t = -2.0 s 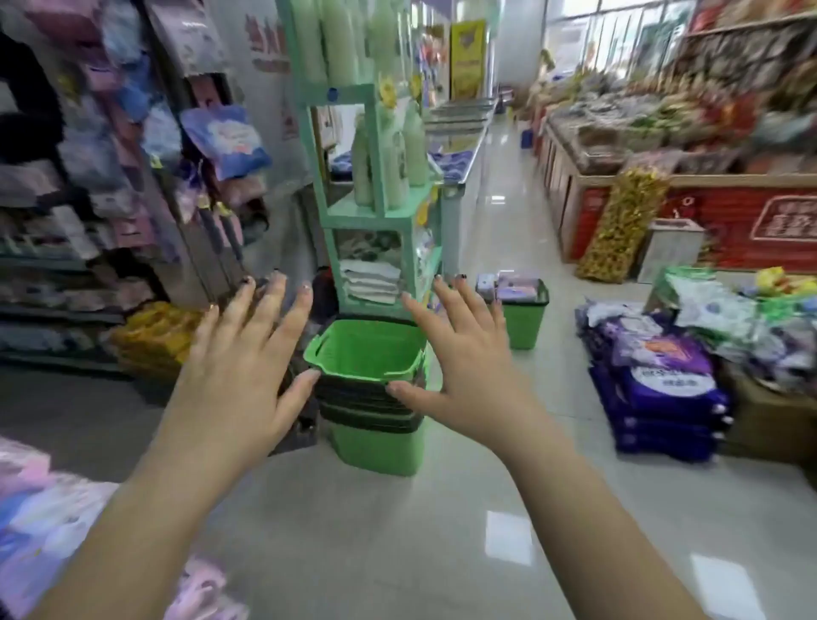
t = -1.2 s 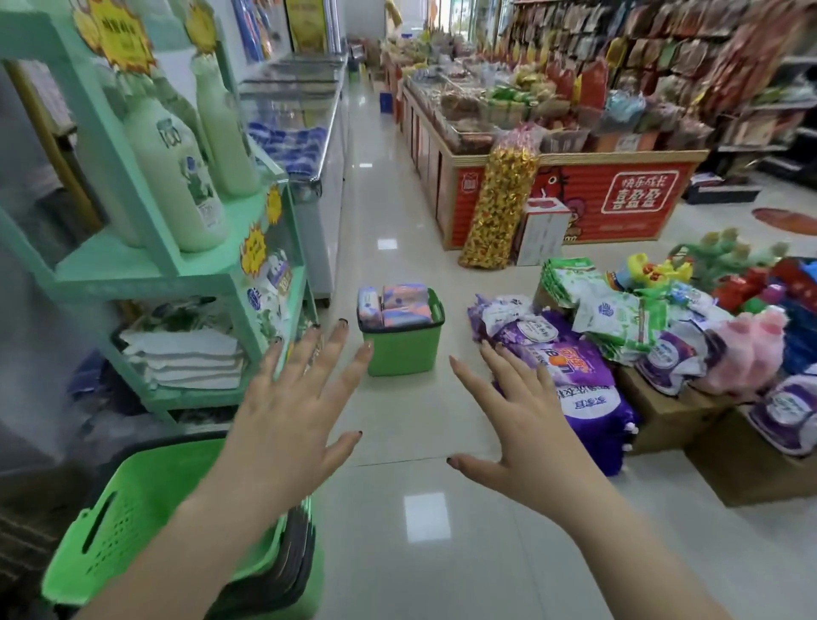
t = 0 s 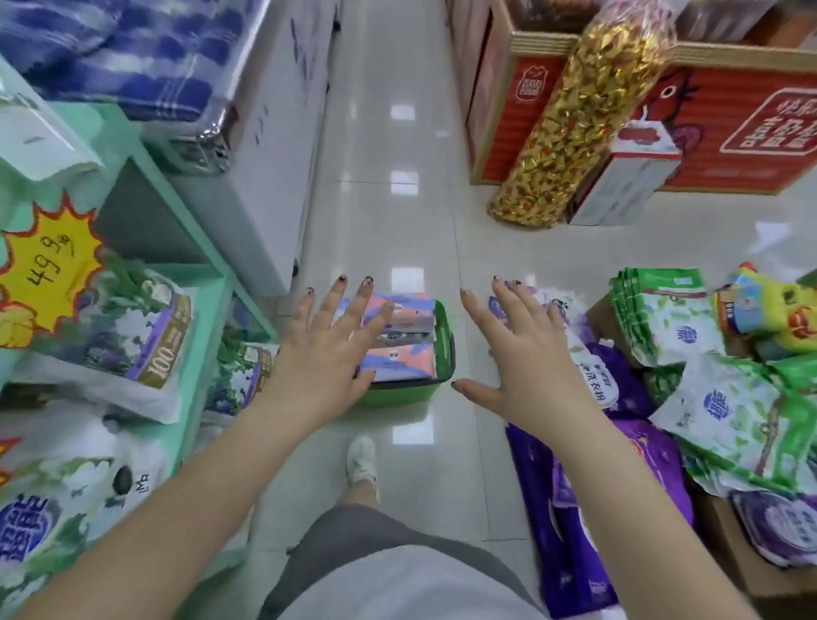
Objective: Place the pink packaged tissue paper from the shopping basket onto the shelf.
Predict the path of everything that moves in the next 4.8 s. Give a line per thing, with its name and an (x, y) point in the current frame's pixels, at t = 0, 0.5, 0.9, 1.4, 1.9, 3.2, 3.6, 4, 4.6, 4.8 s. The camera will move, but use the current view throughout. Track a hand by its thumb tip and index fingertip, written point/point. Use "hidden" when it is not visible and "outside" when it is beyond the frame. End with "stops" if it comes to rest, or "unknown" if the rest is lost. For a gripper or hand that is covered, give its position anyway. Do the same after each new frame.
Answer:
green shopping basket with black handle: (402, 360) (402, 360) (402, 360) (402, 360) (402, 360) (392, 351) (397, 355) (432, 353) (538, 456) (593, 580)
pink and blue tissue pack: (400, 362) (400, 362) (400, 362) (400, 362) (400, 362) (394, 356) (400, 354) (429, 353) (539, 493) outside
pink and blue tissue pack: (401, 313) (401, 313) (401, 313) (401, 313) (401, 313) (398, 308) (408, 308) (459, 293) (670, 466) outside
green floral tissue pack: (406, 337) (406, 337) (406, 337) (406, 337) (406, 337) (394, 334) (414, 334) (442, 334) (603, 492) outside
pink and lavender tissue pack: (345, 320) (345, 320) (345, 320) (345, 320) (345, 320) (340, 322) (345, 328) (367, 304) (530, 343) (680, 510)
left hand: (355, 386)/(371, 313) (346, 319)/(360, 276) (371, 371)/(380, 333) (365, 407)/(382, 378) (357, 415)/(373, 391) (366, 333)/(361, 330) (372, 322)/(365, 320) (408, 291)/(399, 287) (638, 390)/(630, 370) outside
right hand: (453, 374)/(462, 283) (417, 327)/(417, 284) (427, 363)/(420, 330) (416, 401)/(409, 372) (426, 403)/(419, 384) (415, 333)/(418, 333) (423, 324)/(429, 325) (481, 314)/(484, 316) (734, 549)/(749, 569) outside

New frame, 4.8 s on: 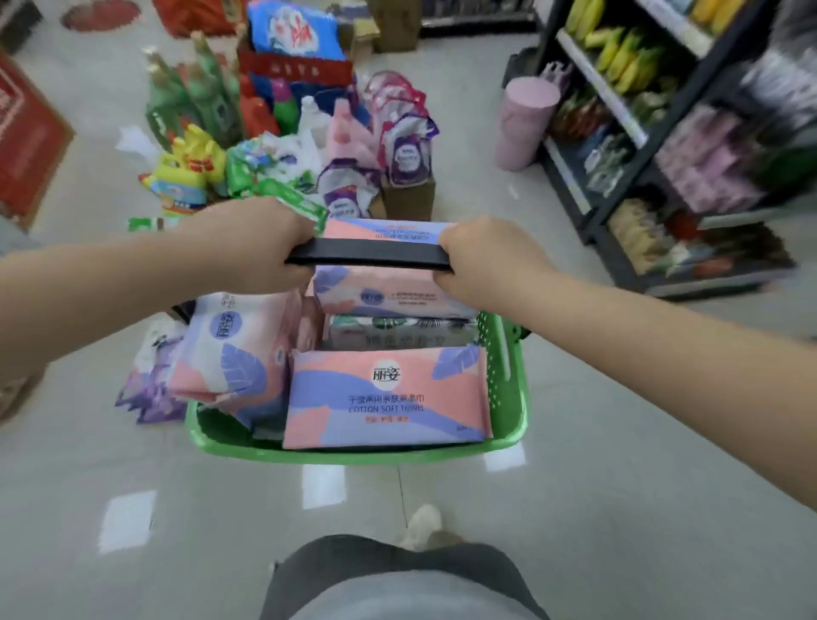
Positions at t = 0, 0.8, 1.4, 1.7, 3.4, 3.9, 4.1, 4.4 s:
green shopping basket with black handle: (360, 364) outside outside outside hidden outside outside outside
pink and blue tissue pack: (387, 398) outside outside outside hidden outside outside outside
pink and blue tissue pack: (389, 268) outside outside outside hidden outside outside outside
green floral tissue pack: (400, 334) outside outside outside hidden hidden hidden hidden
pink and lavender tissue pack: (236, 339) (763, 248) outside outside hidden outside outside outside
left hand: (306, 257)/(286, 260) outside outside outside unknown
right hand: (434, 262)/(445, 253) outside outside outside unknown

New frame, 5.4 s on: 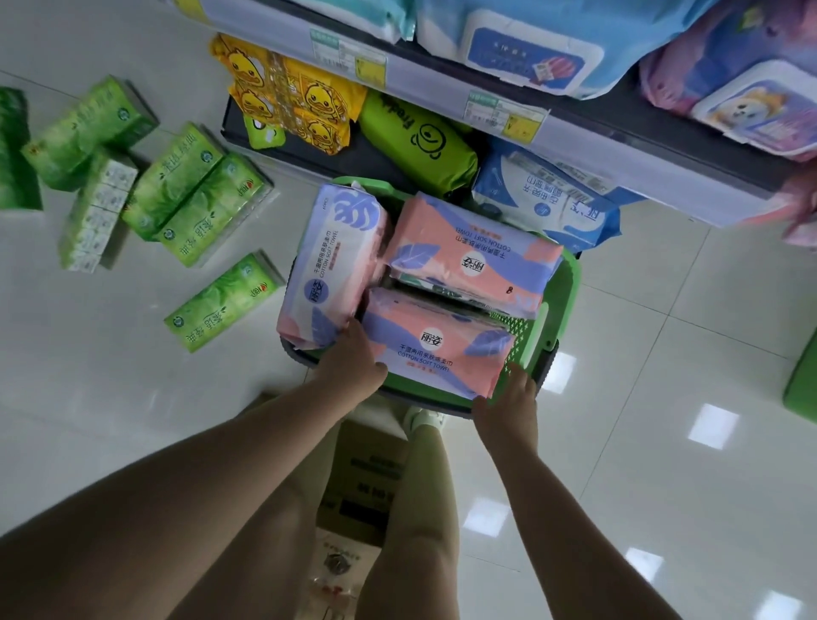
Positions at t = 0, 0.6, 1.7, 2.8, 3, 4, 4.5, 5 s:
left hand: (378, 360)/(359, 324) (404, 328)/(374, 293) unknown
right hand: (484, 403)/(501, 370) (480, 359)/(493, 341) unknown

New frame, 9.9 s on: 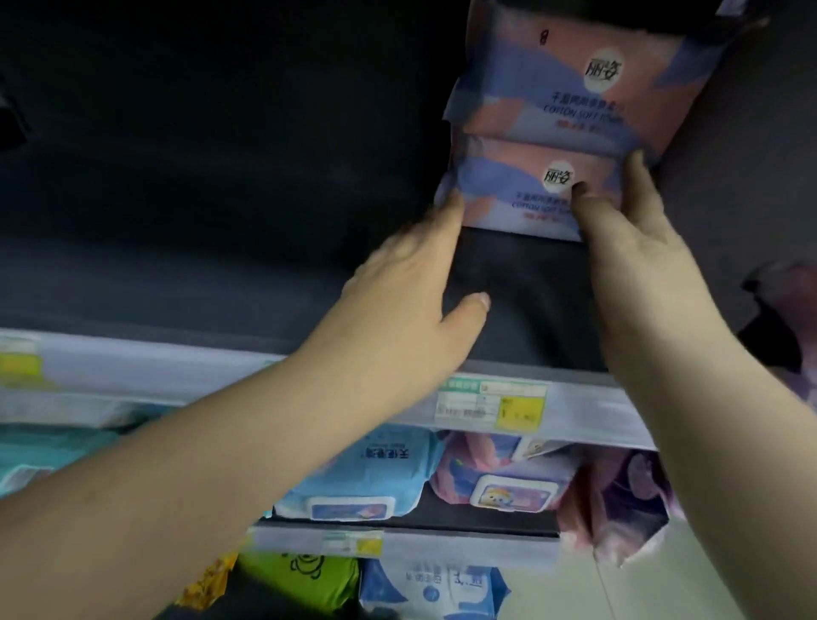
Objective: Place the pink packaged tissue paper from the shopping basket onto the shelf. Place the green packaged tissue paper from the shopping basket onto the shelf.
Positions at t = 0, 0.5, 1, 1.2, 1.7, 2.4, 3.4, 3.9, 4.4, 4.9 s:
green floral tissue pack: outside outside outside outside outside outside (495, 457) (349, 218) (328, 191) (338, 162)

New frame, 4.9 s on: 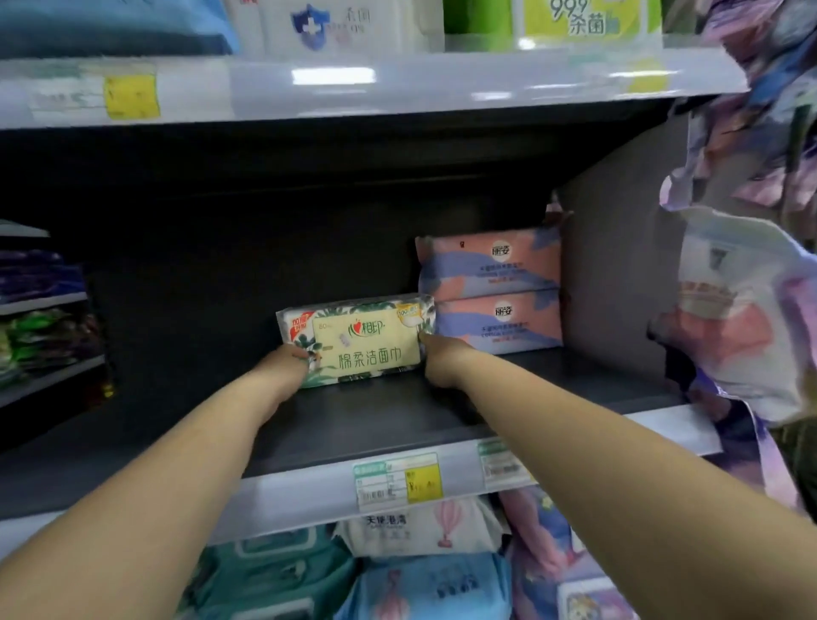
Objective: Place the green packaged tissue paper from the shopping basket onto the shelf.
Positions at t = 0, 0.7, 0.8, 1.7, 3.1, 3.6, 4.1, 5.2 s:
pink and lavender tissue pack: hidden hidden hidden outside hidden hidden outside (542, 290)
left hand: (304, 361)/(314, 357) (362, 368)/(351, 320) (400, 409)/(392, 334) outside unknown
right hand: (430, 367)/(419, 331) (397, 368)/(404, 312) (405, 376)/(408, 313) outside unknown

